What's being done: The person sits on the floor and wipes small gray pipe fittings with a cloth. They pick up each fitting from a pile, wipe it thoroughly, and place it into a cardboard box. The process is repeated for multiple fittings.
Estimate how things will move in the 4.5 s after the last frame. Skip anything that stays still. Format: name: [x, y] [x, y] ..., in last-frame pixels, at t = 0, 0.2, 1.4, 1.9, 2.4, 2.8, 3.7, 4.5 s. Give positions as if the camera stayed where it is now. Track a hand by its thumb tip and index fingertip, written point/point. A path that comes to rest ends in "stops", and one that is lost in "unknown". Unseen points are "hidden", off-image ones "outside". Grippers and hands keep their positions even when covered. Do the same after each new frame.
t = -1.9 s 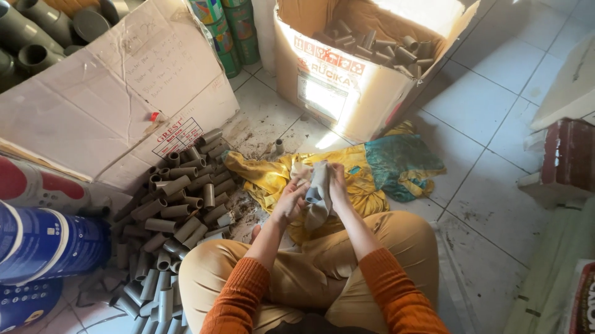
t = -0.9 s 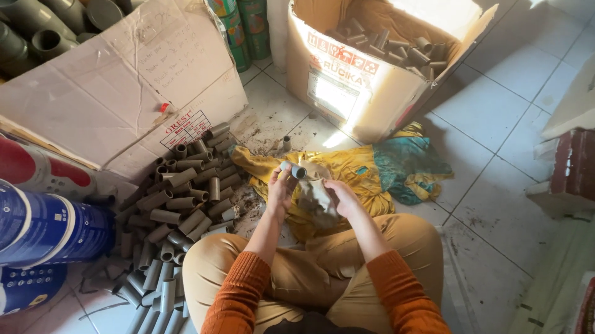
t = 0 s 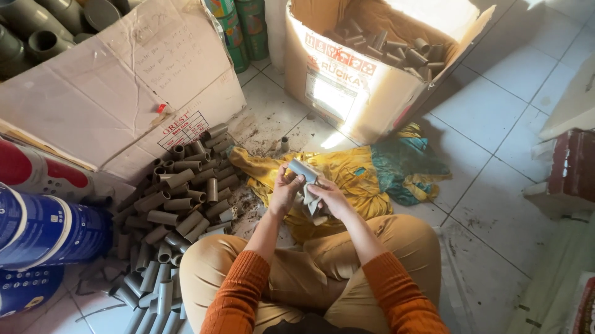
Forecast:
beige wiping cloth: [314, 201] [313, 191] [311, 198] [325, 183] [354, 171] [354, 171] [345, 168] [326, 195]
small gray pipe fitting: [303, 172] [298, 174] [302, 177] [280, 171] [313, 182] [418, 78] hidden hidden
small gray pipe fitting: hidden hidden hidden hidden [309, 195] [311, 184] [306, 176] [306, 177]
left hand: [305, 175]/[294, 162] [302, 173]/[286, 164] [300, 174]/[295, 165] [273, 164]/[270, 173] [298, 169]/[303, 166] [315, 201]/[318, 187] [307, 186]/[298, 177] [303, 181]/[302, 172]
right hand: [308, 188]/[307, 183] [310, 191]/[307, 187] [309, 198]/[308, 191] [346, 173]/[350, 159] [317, 180]/[321, 166] [420, 90]/[421, 84] [364, 175]/[366, 175] [334, 178]/[334, 177]

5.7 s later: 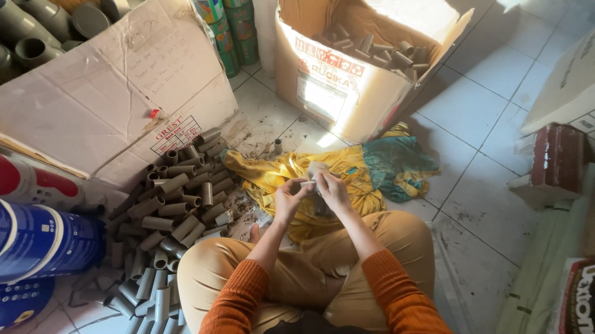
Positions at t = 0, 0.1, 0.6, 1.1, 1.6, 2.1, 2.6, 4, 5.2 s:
beige wiping cloth: [319, 181] [321, 193] [323, 194] [314, 204] [308, 214] [315, 174] [312, 188] [310, 210] [358, 175]
small gray pipe fitting: [308, 186] [310, 191] [302, 185] [305, 179] [299, 177] [301, 185] [302, 185] [303, 178] [292, 182]
left hand: [318, 187]/[312, 180] [325, 196]/[321, 183] [292, 175]/[293, 168] [298, 176]/[294, 165] [303, 179]/[296, 171] [301, 181]/[303, 186] [293, 177]/[295, 182] [297, 176]/[293, 164] [283, 171]/[285, 178]
right hand: [316, 177]/[315, 181] [318, 177]/[317, 186] [306, 203]/[308, 201] [306, 185]/[309, 184] [303, 200]/[302, 193] [304, 188]/[301, 189] [304, 191]/[303, 181] [303, 192]/[304, 186] [319, 182]/[326, 173]

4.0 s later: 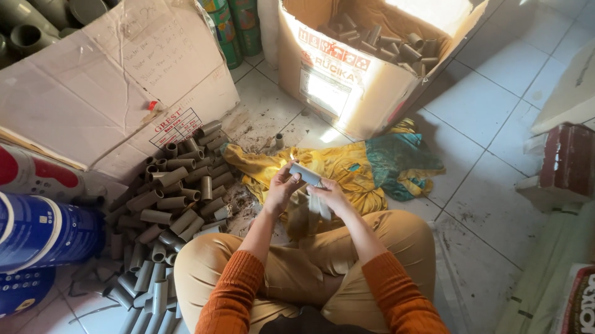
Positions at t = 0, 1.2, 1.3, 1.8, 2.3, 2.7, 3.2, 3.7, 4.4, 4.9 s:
beige wiping cloth: [312, 206] [363, 172] [363, 172] [363, 172] [363, 172] [363, 172] [363, 172] [358, 162] [323, 176] [329, 169]
small gray pipe fitting: [306, 174] [295, 178] [298, 181] [302, 179] [295, 187] [314, 176] [368, 25] hidden hidden hidden
small gray pipe fitting: hidden [320, 200] [320, 200] [320, 200] [320, 200] [320, 200] [320, 200] [319, 197] [292, 168] [295, 179]
left hand: [300, 172]/[297, 159] [285, 166]/[288, 173] [294, 170]/[290, 172] [301, 178]/[294, 173] [299, 178]/[307, 184] [298, 186]/[291, 178] [303, 197]/[299, 189] [313, 211]/[320, 180] [294, 166]/[285, 160] [302, 176]/[288, 168]
right hand: [306, 188]/[307, 182] [323, 178]/[330, 170] [304, 184]/[310, 169] [316, 194]/[315, 175] [295, 198]/[296, 179] [310, 182]/[314, 164] [370, 32]/[377, 13] [345, 182]/[358, 178] [324, 171]/[322, 167] [312, 196]/[308, 191]

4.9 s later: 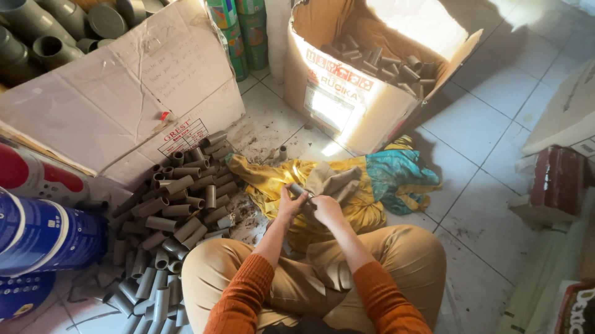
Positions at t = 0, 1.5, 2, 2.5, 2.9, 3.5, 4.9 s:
beige wiping cloth: [332, 183] [319, 182] [322, 190] [354, 178] [327, 187] [320, 182] [323, 200]
small gray pipe fitting: [299, 192] [309, 191] [312, 194] [315, 187] [315, 180] [312, 189] [296, 180]
left hand: [306, 190]/[292, 181] [304, 185]/[304, 182] [309, 186]/[311, 188] [308, 185]/[308, 188] [317, 183]/[319, 182] [310, 182]/[316, 183] [317, 189]/[308, 178]
right hand: [315, 208]/[311, 204] [316, 208]/[317, 197] [316, 193]/[317, 187] [369, 170]/[366, 172] [312, 189]/[315, 175] [315, 179]/[316, 171] [319, 192]/[324, 173]

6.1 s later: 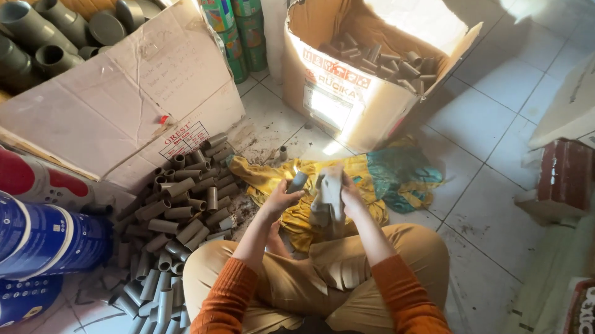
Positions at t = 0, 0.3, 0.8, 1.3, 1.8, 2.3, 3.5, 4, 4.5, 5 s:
small gray pipe fitting: [297, 183] [307, 184] [310, 183] [314, 186] [313, 182] [314, 186] [312, 191] [309, 189] [313, 190] [310, 184]
left hand: [306, 193]/[296, 184] [310, 192]/[307, 176] [311, 197]/[305, 176] [312, 198]/[309, 174] [310, 196]/[312, 172] [317, 197]/[312, 173] [315, 202]/[311, 183] [315, 199]/[305, 183] [313, 205]/[309, 185] [311, 191]/[303, 183]
right hand: [328, 177]/[328, 170] [317, 188]/[321, 178] [324, 188]/[323, 181] [327, 180]/[326, 178] [323, 183]/[323, 175] [332, 175]/[326, 177] [330, 183]/[327, 181] [320, 188]/[321, 181] [324, 187]/[325, 182] [336, 177]/[334, 173]

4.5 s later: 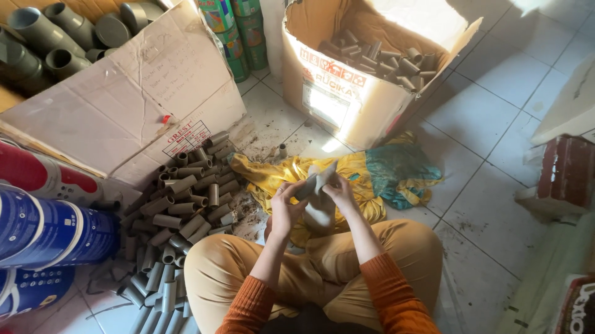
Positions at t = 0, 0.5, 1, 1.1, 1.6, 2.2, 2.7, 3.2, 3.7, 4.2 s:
left hand: [308, 200]/[304, 181] [305, 187]/[299, 180] [309, 190]/[302, 185] [309, 190]/[302, 186] [302, 194]/[298, 192] [305, 197]/[299, 182] [302, 192]/[303, 187] [301, 187]/[306, 195] [304, 189]/[308, 198] [316, 205]/[314, 183]
right hand: [320, 183]/[321, 178] [332, 174]/[330, 170] [319, 185]/[320, 174] [322, 183]/[322, 175] [314, 187]/[313, 179] [313, 186]/[316, 177] [324, 175]/[321, 176] [324, 172]/[316, 181] [329, 169]/[318, 181] [338, 166]/[332, 166]

